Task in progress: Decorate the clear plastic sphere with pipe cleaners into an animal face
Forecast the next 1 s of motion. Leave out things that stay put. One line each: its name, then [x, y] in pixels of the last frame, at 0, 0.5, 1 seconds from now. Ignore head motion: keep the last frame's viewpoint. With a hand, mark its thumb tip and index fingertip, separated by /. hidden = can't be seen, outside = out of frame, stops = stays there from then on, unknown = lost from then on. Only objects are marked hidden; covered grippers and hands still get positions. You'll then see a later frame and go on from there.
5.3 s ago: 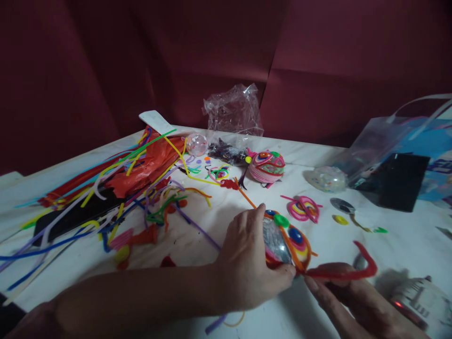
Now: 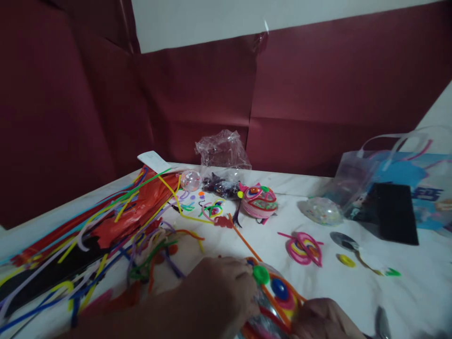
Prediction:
orange and blue animal-face sphere: [270, 306] [270, 303] [268, 294]
left hand: [258, 305]/[249, 300] [255, 315]/[251, 299] [255, 313]/[250, 297]

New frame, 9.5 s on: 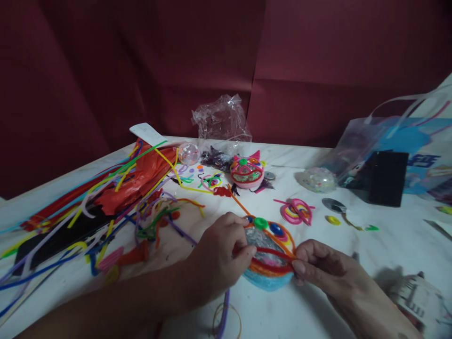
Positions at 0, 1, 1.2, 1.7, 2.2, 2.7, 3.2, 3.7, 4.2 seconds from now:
left hand: [249, 246]/[244, 256] [248, 245]/[243, 256] [246, 246]/[251, 241] [273, 253]/[281, 237] unknown
right hand: [292, 260]/[296, 266] [299, 259]/[294, 258] [298, 263]/[293, 263] [295, 257]/[289, 260] [297, 254]/[291, 264] [292, 252]/[284, 256] [283, 246]/[283, 255] [281, 244]/[284, 257] [279, 247]/[280, 261]

